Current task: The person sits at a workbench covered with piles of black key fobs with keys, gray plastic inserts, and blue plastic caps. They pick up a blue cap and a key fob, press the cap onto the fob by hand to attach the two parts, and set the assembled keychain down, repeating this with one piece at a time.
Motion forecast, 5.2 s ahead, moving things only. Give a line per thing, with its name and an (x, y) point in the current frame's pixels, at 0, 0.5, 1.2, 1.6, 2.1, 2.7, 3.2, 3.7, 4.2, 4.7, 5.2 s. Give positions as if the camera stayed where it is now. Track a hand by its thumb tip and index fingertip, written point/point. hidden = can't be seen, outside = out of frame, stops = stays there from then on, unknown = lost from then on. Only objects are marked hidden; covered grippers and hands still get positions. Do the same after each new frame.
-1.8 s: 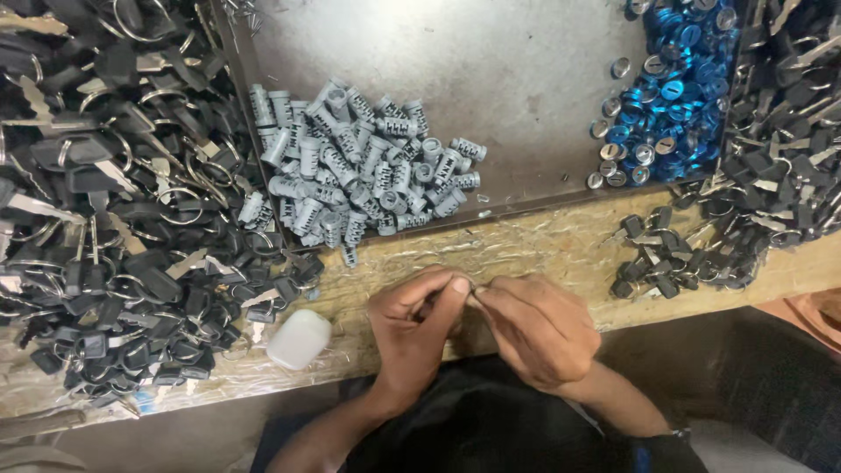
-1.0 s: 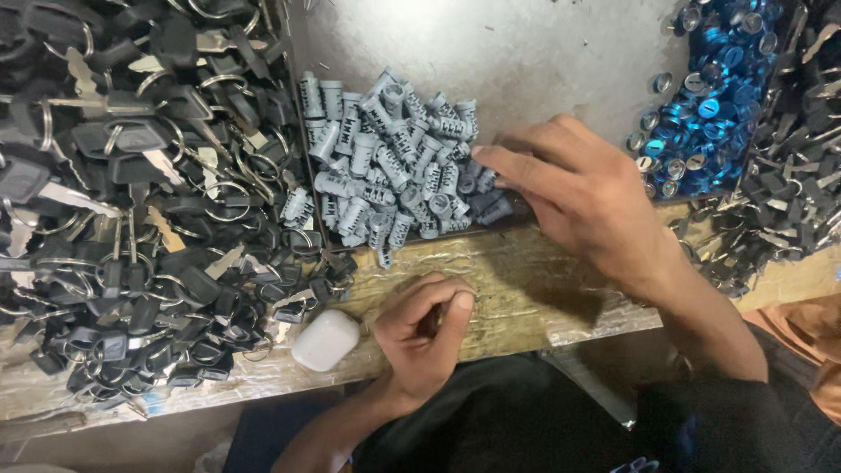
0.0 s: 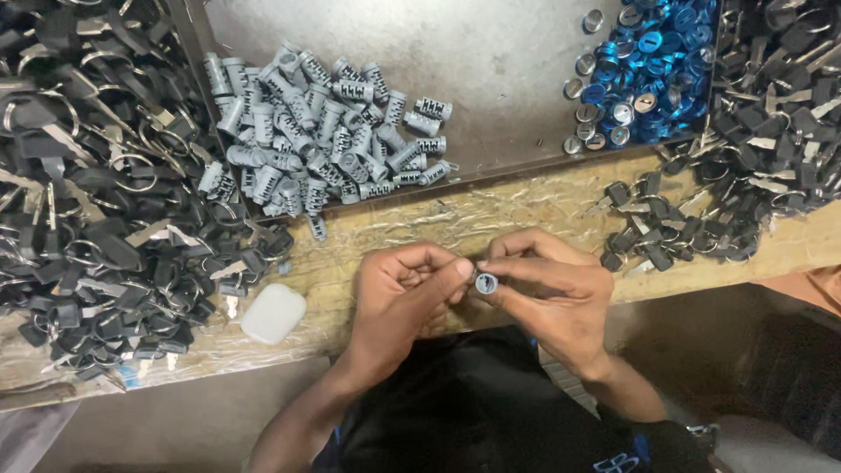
gray lock cylinder insert: (486, 282) (481, 278) (466, 281) (465, 266) (454, 258) (449, 339) (494, 313) (411, 262) (432, 261) (429, 295) (453, 269)
blue cap: hidden hidden hidden hidden (533, 43) (469, 331) (500, 313) (423, 261) (444, 262) (439, 298) (467, 271)
pair of black-headed keys on a ring: hidden hidden hidden hidden hidden hidden hidden (592, 228) (546, 287) (463, 319) (489, 279)
left hand: (456, 267)/(461, 282) (464, 270)/(465, 283) (465, 286)/(456, 271) (451, 266)/(456, 264) (449, 259)/(451, 255) (465, 341)/(454, 329) (508, 300)/(512, 287) (426, 254)/(422, 248) (446, 262)/(450, 250) (442, 301)/(445, 294) (461, 261)/(470, 252)
right hand: (489, 287)/(487, 260) (490, 288)/(486, 255) (470, 294)/(474, 264) (582, 6)/(596, 7) (534, 62)/(556, 37) (481, 351)/(484, 330) (510, 334)/(517, 314) (592, 234)/(607, 211) (557, 279)/(534, 272) (476, 322)/(481, 325) (472, 248)/(474, 242)

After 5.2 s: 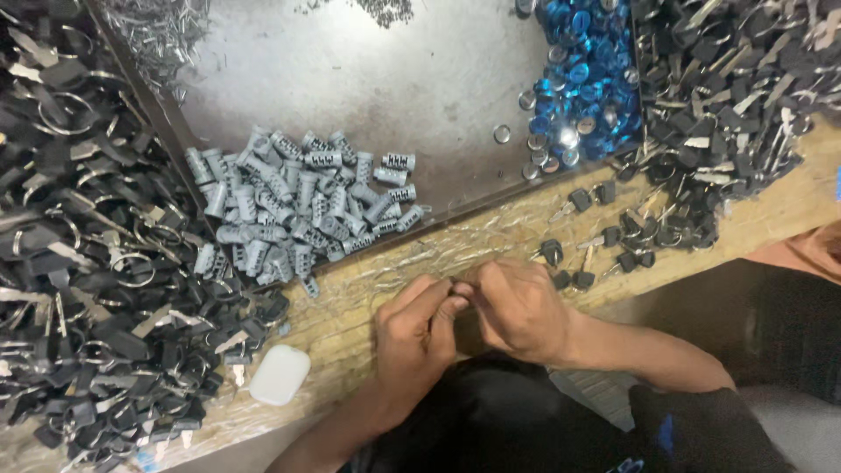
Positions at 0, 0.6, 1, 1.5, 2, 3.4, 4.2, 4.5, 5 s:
gray lock cylinder insert: (452, 307) (471, 277) (443, 266) stops
blue cap: (464, 306) (487, 274) (460, 265) stops
pair of black-headed keys on a ring: (485, 313) (502, 273) (483, 263) stops
left hand: (457, 298)/(464, 289) (477, 315)/(496, 280) (472, 310)/(485, 286) (429, 294)/(427, 287) (416, 291)/(419, 286) (472, 322)/(465, 319) (435, 292)/(434, 297) (436, 291)/(434, 292) (429, 291)/(441, 286)
right hand: (465, 285)/(466, 280) (534, 16)/(529, 13) (494, 317)/(493, 313) (491, 161)/(481, 143) (483, 144)/(487, 138) (482, 311)/(491, 303) outside unknown

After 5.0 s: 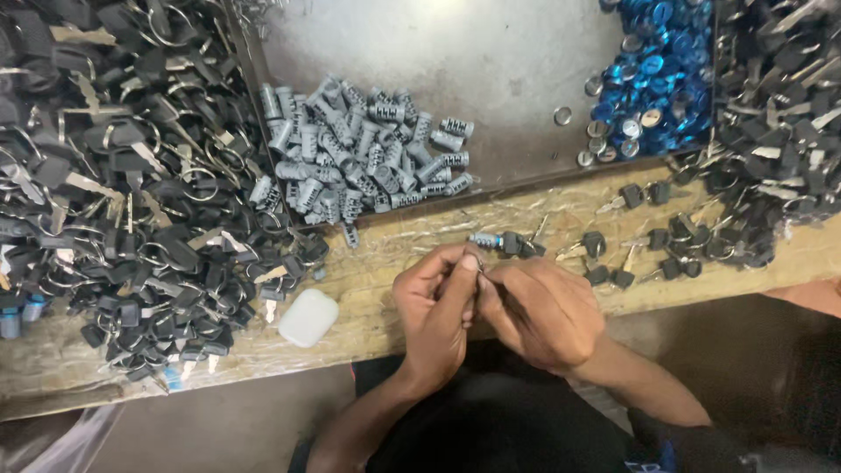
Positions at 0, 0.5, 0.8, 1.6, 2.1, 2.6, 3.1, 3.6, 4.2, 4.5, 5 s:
gray lock cylinder insert: hidden hidden hidden (436, 85) (518, 290) (515, 302) (512, 292) (469, 275) (466, 263) (459, 255) (508, 360)
blue cap: hidden hidden hidden hidden hidden hidden hidden hidden (528, 110) (529, 111) (523, 344)
left hand: (464, 264)/(476, 261) (453, 268)/(463, 263) (459, 273)/(466, 264) (435, 268)/(435, 269) (475, 282)/(489, 299) (497, 301)/(500, 306) (506, 287)/(500, 286) (467, 274)/(471, 265) (459, 264)/(458, 256) (459, 257)/(455, 252) (521, 353)/(513, 339)
right hand: (485, 272)/(498, 266) (478, 279)/(480, 269) (488, 280)/(463, 253) (435, 96)/(416, 68) (522, 287)/(522, 266) (525, 309)/(529, 289) (515, 303)/(526, 284) (556, 217)/(554, 186) (579, 91)/(574, 66) (566, 131)/(537, 112) (524, 356)/(534, 332)

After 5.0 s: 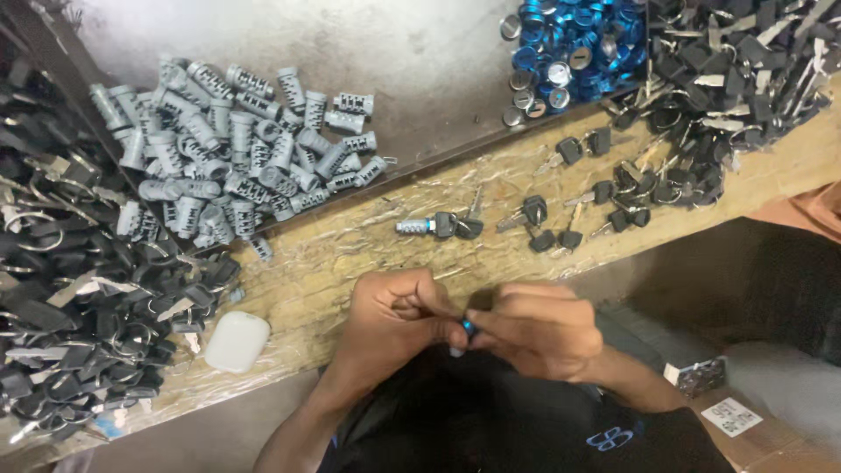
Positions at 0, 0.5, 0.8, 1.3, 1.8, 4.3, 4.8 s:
gray lock cylinder insert: (411, 227) (411, 227) (411, 231) (439, 249) (437, 260) hidden hidden
blue cap: (431, 226) (431, 226) (429, 224) (448, 243) (443, 264) hidden hidden
pair of black-headed keys on a ring: (457, 226) (457, 226) (447, 217) (464, 258) (453, 277) hidden hidden
gray lock cylinder insert: (459, 342) (434, 308) (412, 303) (410, 296) (418, 311) hidden hidden
blue cap: (468, 326) (443, 304) (421, 300) (421, 295) (426, 310) hidden hidden
left hand: (471, 332)/(461, 318) (446, 300)/(452, 290) (415, 303)/(427, 296) (424, 300)/(428, 284) (428, 306)/(427, 287) (387, 238)/(403, 232) (397, 265)/(400, 253)
right hand: (474, 335)/(478, 312) (462, 312)/(467, 302) (493, 253)/(466, 211) (474, 288)/(485, 263) (461, 289)/(473, 290) outside (428, 117)/(431, 111)

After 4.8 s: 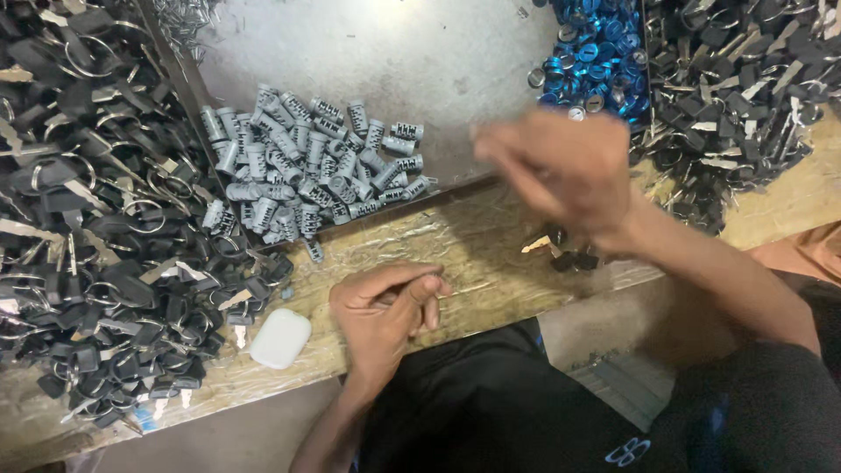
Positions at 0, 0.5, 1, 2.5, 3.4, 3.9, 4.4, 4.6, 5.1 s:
left hand: (432, 278)/(435, 267) (420, 262)/(431, 261) (441, 280)/(450, 277) (443, 276)/(443, 273) (434, 284)/(434, 281) (453, 286)/(449, 286) (448, 279)/(449, 276) (448, 271)/(457, 267) (467, 296)/(478, 291)
right hand: (473, 146)/(476, 141) (462, 83)/(460, 76) (481, 283)/(470, 283) (619, 462)/(573, 471) outside unknown

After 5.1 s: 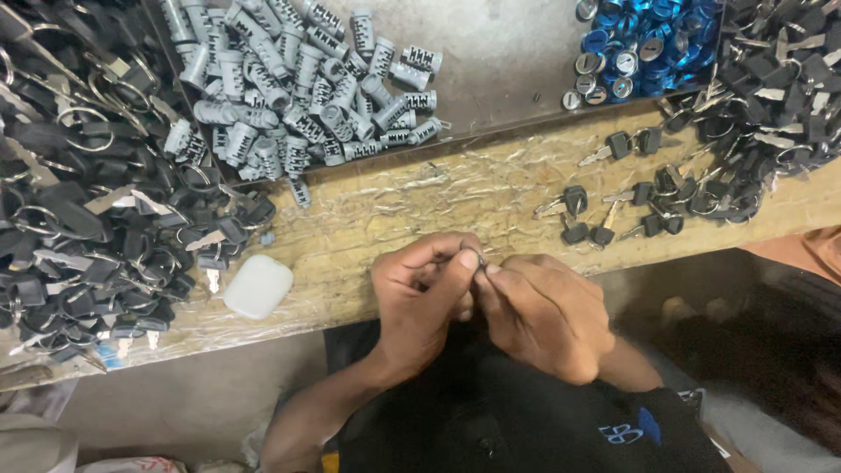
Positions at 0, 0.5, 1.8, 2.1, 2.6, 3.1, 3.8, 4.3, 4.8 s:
gray lock cylinder insert: (409, 76) (409, 76) (471, 240) (477, 251) (479, 258) (468, 260) (422, 228) (426, 223) (470, 273)
blue cap: hidden hidden hidden hidden hidden hidden hidden (519, 42) (482, 265)
left hand: (467, 260)/(480, 255) (461, 251)/(470, 244) (442, 239)/(455, 246) (451, 248)/(458, 256) (463, 258)/(461, 266) (472, 262)/(457, 249) (417, 227)/(416, 221) (422, 225)/(420, 217) (464, 272)/(463, 266)
right hand: (487, 263)/(501, 262) (489, 261)/(477, 239) (482, 248)/(486, 221) (486, 255)/(480, 229) (497, 258)/(492, 238) (472, 262)/(482, 246) outside (534, 43)/(554, 50) (490, 273)/(497, 256)

